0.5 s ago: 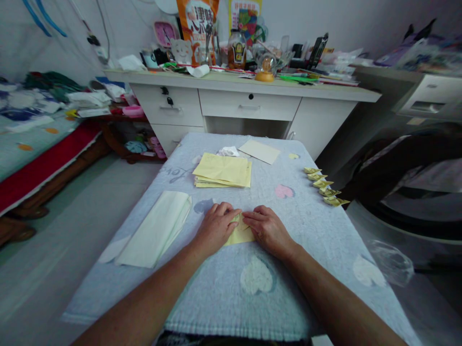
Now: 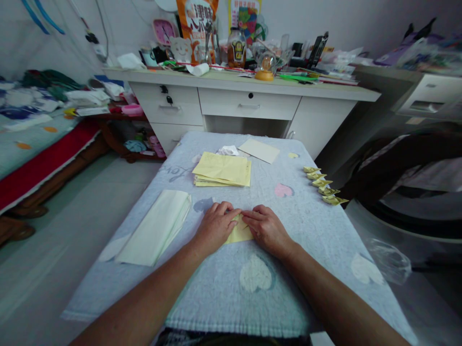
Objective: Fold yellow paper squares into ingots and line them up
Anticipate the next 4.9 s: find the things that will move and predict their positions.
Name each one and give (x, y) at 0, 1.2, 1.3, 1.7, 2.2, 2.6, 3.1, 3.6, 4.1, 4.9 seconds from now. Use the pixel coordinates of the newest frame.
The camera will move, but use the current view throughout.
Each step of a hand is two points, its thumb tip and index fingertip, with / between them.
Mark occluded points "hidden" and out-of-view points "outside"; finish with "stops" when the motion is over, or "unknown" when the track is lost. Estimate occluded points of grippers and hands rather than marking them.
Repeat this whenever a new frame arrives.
left hand: (235, 222)/(244, 211) (234, 223)/(242, 213) (234, 222)/(242, 213) (235, 222)/(242, 212) (234, 223)/(242, 213) (233, 223)/(241, 213) (237, 227)/(243, 213) (234, 227)/(242, 218) (241, 247)/(241, 226) (232, 230)/(232, 235)
right hand: (248, 225)/(239, 222) (248, 236)/(240, 219) (249, 235)/(239, 218) (249, 234)/(238, 220) (258, 239)/(248, 228) (274, 244)/(267, 242) (252, 230)/(239, 228) (246, 244)/(240, 226) (246, 238)/(243, 228) (252, 226)/(249, 228)

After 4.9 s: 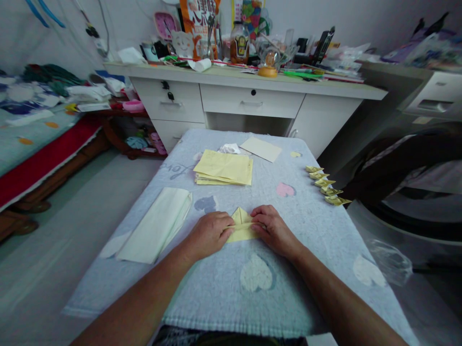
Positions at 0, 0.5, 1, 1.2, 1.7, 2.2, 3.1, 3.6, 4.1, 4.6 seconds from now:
folded yellow paper sheet: (241, 227) (241, 226) (241, 227) (241, 227) (240, 227) (238, 227) (240, 226) (243, 225) (247, 211) (248, 215)
left hand: (233, 229)/(233, 233) (232, 225)/(228, 231) (230, 225)/(226, 226) (226, 226)/(237, 221) (237, 227)/(231, 229) (225, 230)/(225, 221) (226, 236)/(229, 215) (236, 224)/(231, 224) (249, 225)/(252, 214) (240, 228)/(240, 204)
right hand: (253, 226)/(250, 227) (253, 223)/(254, 223) (254, 220)/(258, 219) (255, 221)/(251, 215) (242, 224)/(246, 224) (243, 226)/(248, 207) (255, 225)/(257, 216) (254, 220)/(257, 217) (248, 226)/(244, 219) (263, 215)/(259, 213)

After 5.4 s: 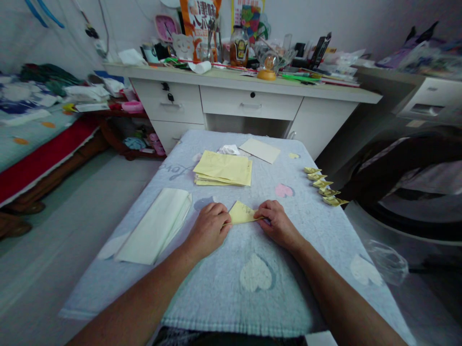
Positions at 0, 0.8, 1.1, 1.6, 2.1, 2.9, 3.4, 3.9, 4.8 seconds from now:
left hand: (230, 224)/(230, 226) (227, 216)/(223, 221) (224, 215)/(222, 220) (224, 216)/(221, 220) (232, 226)/(241, 223) (233, 227)/(245, 222) (233, 227)/(240, 224) (223, 230)/(228, 227) (210, 237)/(222, 228)
right hand: (259, 220)/(254, 219) (257, 210)/(259, 215) (257, 210)/(260, 214) (257, 210)/(260, 214) (257, 210)/(260, 214) (269, 203)/(268, 201) (257, 230)/(241, 223) (246, 231)/(237, 223) (254, 240)/(253, 218)

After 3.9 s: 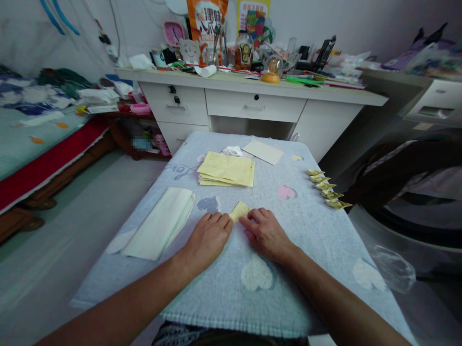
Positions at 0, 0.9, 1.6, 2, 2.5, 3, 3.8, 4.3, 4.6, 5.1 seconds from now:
folded yellow paper sheet: (240, 212) (241, 213) (244, 212) (245, 212) (245, 211) (246, 202) (249, 205) (248, 206) (244, 205) (247, 213)
left hand: (225, 230)/(230, 227) (213, 236)/(225, 227) (232, 221)/(232, 218) (241, 221)/(241, 219) (239, 220)/(244, 210) (237, 208)/(236, 203) (247, 214)/(250, 205) (243, 211)/(241, 198) (241, 215)/(244, 199) (240, 215)/(245, 197)
right hand: (247, 231)/(240, 223) (255, 240)/(255, 219) (264, 220)/(265, 212) (251, 221)/(246, 209) (248, 220)/(244, 206) (259, 213)/(256, 216) (249, 209)/(249, 212) (251, 209)/(254, 213) (248, 212)/(253, 206) (249, 216)/(249, 208)

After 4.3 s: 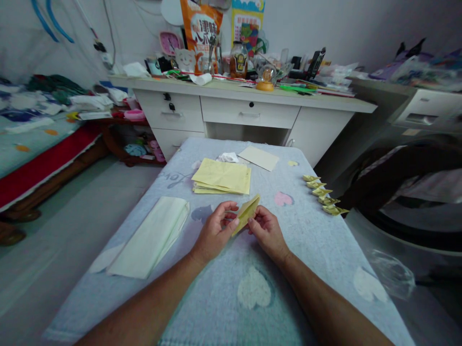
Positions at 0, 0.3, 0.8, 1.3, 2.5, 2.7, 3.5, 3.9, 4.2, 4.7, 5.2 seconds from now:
folded yellow paper sheet: (245, 214) (241, 213) (243, 222) (246, 225) (247, 231) (246, 230) (242, 230) (241, 225) (239, 224) (239, 222) (242, 215)
left hand: (239, 220)/(237, 206) (237, 224)/(241, 208) (236, 224)/(242, 205) (243, 237)/(244, 206) (241, 218)/(241, 225) (239, 218)/(239, 224) (240, 218)/(236, 223) (237, 215)/(235, 220) (236, 214)/(232, 221) (233, 211)/(232, 205) (239, 220)/(240, 214)
right hand: (247, 218)/(251, 221) (244, 221)/(249, 215) (246, 225)/(245, 217) (249, 225)/(246, 217) (243, 229)/(246, 223) (246, 230)/(245, 223) (254, 215)/(247, 223) (246, 216)/(250, 224) (244, 220)/(249, 224) (244, 220)/(248, 225) (244, 218)/(249, 210)

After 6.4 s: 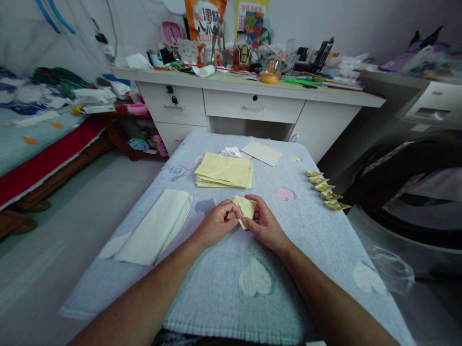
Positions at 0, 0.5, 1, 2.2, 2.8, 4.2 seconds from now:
folded yellow paper sheet: (244, 210) (244, 210) (242, 208) (243, 224) (241, 223) (238, 224)
left hand: (238, 222)/(240, 220) (240, 219)/(239, 216) (243, 215)/(238, 209) (243, 214)/(243, 214) (240, 213)/(239, 204) (240, 214)/(240, 216)
right hand: (242, 221)/(246, 199) (243, 220)/(246, 198) (244, 222)/(245, 196) (245, 216)/(244, 219) (244, 222)/(250, 211) (246, 222)/(246, 223)

